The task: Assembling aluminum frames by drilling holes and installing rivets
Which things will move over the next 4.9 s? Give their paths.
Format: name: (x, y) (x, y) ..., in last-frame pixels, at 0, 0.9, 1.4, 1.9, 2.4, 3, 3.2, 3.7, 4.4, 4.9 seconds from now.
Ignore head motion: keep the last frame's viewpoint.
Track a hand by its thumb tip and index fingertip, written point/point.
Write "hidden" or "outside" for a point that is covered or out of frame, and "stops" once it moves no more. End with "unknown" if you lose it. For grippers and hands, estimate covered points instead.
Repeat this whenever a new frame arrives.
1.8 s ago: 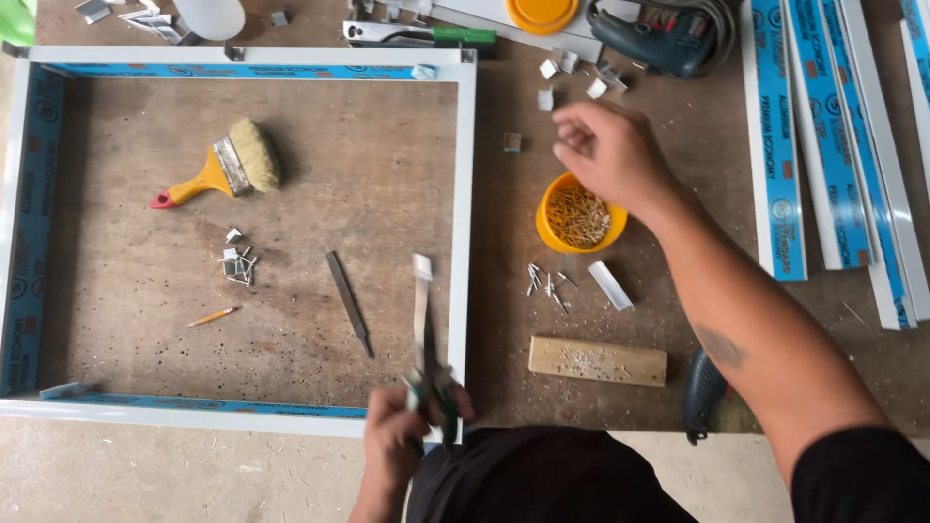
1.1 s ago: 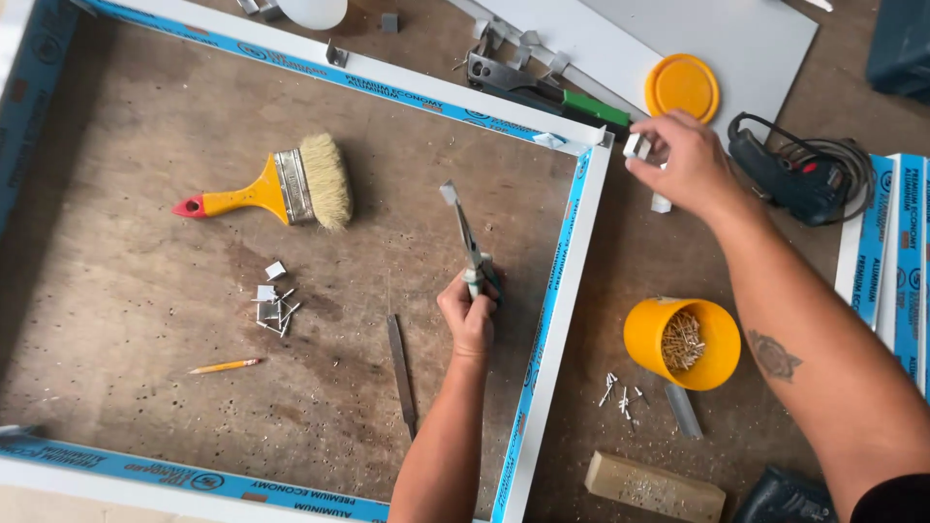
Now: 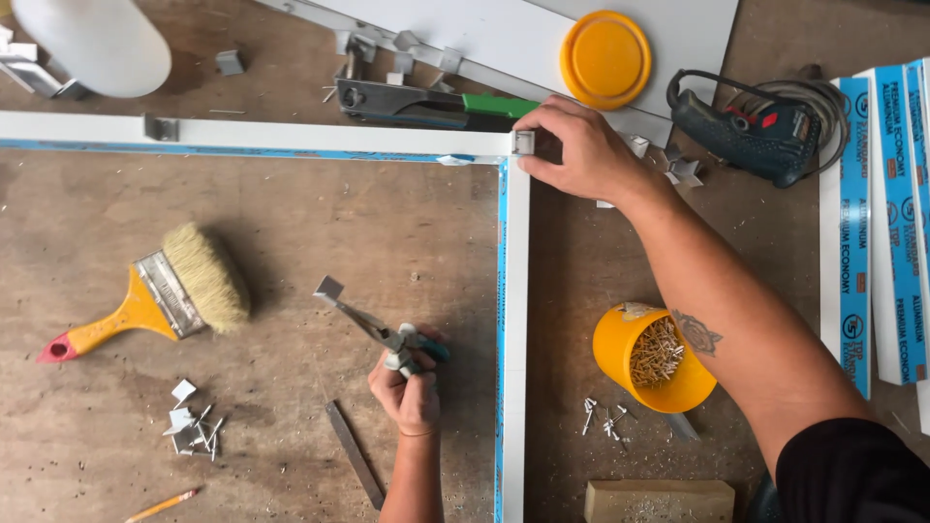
green-handled long-nose pliers: (392, 341) (381, 352) (394, 348) (392, 351) (394, 349) (375, 358) (368, 358) stops
small aluminum angle bracket: (328, 289) (296, 306) (330, 303) (330, 308) (339, 303) (294, 322) (278, 318) (278, 304) (274, 314) (271, 313)
left hand: (430, 373)/(428, 373) (428, 384)/(423, 378) (432, 378)/(428, 377) (430, 381)/(426, 382) (428, 379)/(426, 379) (427, 378)/(425, 374) (425, 388)/(421, 379) stops
right hand: (523, 160)/(519, 131) (536, 158)/(526, 135) (530, 158)/(529, 134) (532, 161)/(530, 137) (535, 157)/(536, 131) (535, 158)/(526, 140) (537, 157)/(534, 133) (531, 169)/(541, 133) (541, 162)/(540, 127) (544, 157)/(542, 132)

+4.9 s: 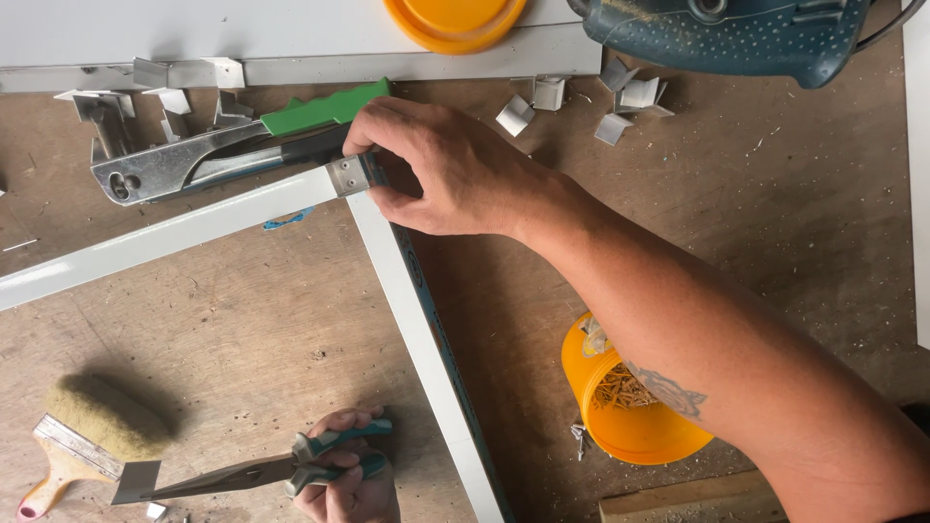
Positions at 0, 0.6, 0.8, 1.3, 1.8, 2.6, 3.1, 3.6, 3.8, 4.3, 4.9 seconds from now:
green-handled long-nose pliers: (279, 468) (284, 466) (286, 467) (311, 459) (309, 460) (319, 441) outside outside outside outside outside
small aluminum angle bracket: (137, 481) (143, 478) (151, 475) (213, 442) (253, 424) (244, 391) outside outside outside outside outside
small square aluminum tube piece: (349, 174) (351, 173) (348, 177) (370, 177) (402, 157) (367, 165) (241, 225) outside outside outside outside
left hand: (357, 477)/(354, 466) (360, 475)/(356, 465) (352, 468)/(355, 470) (363, 476)/(360, 476) (345, 491)/(340, 495) (355, 479)/(358, 480) outside outside outside outside outside/(136, 513)
right hand: (385, 186)/(359, 158) (384, 186)/(361, 160) (376, 185)/(355, 162) (390, 192)/(365, 162) (412, 179)/(397, 133) (385, 179)/(355, 141) (273, 244)/(231, 208) outside outside (9, 314)/outside (9, 327)/outside

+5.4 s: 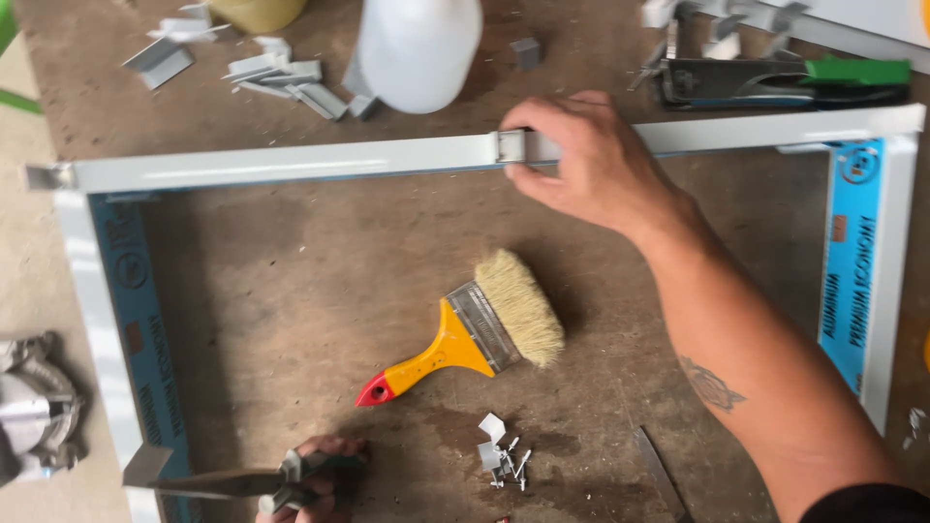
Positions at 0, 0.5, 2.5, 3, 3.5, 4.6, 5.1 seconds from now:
green-handled long-nose pliers: (267, 484) (270, 487) hidden (295, 476) (290, 467) (323, 462) (328, 459)
small aluminum angle bracket: (147, 465) (168, 466) hidden (204, 437) (232, 415) (294, 388) (313, 385)
small square aluminum tube piece: (510, 145) (518, 143) (504, 156) (521, 148) (525, 132) (56, 164) (63, 173)
right hand: (508, 167)/(504, 133) (519, 161)/(515, 132) (508, 183)/(504, 144) (516, 183)/(508, 129) (525, 154)/(522, 123) (81, 188)/(70, 169) (82, 199)/(72, 171)

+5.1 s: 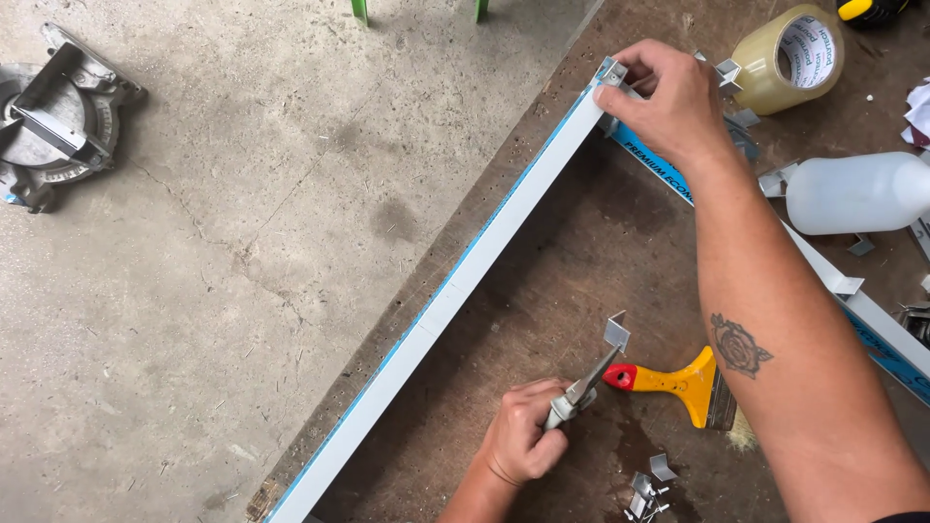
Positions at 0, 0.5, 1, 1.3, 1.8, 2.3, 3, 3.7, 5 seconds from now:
green-handled long-nose pliers: (575, 394) (577, 396) (577, 385) (564, 389) (546, 388) (566, 391) (588, 386) (601, 387) outside
small aluminum angle bracket: (616, 331) (624, 334) (607, 327) (571, 333) (533, 331) (584, 333) (641, 325) (661, 321) outside
small square aluminum tube piece: (612, 73) (618, 78) (627, 74) (624, 73) (644, 72) (613, 75) (626, 81) (632, 78) outside
left hand: (552, 431)/(551, 424) (553, 431)/(558, 421) (555, 422)/(570, 409) (557, 419)/(588, 397) (564, 426)/(552, 431) (560, 416)/(582, 396) (563, 394)/(571, 403) (577, 397)/(582, 400) outside
right hand: (602, 95)/(609, 74) (606, 100)/(622, 83) (611, 102)/(631, 88) (604, 100)/(619, 96) (600, 100)/(615, 95) (602, 102)/(611, 90) (615, 105)/(636, 83) (622, 103)/(642, 79) outside

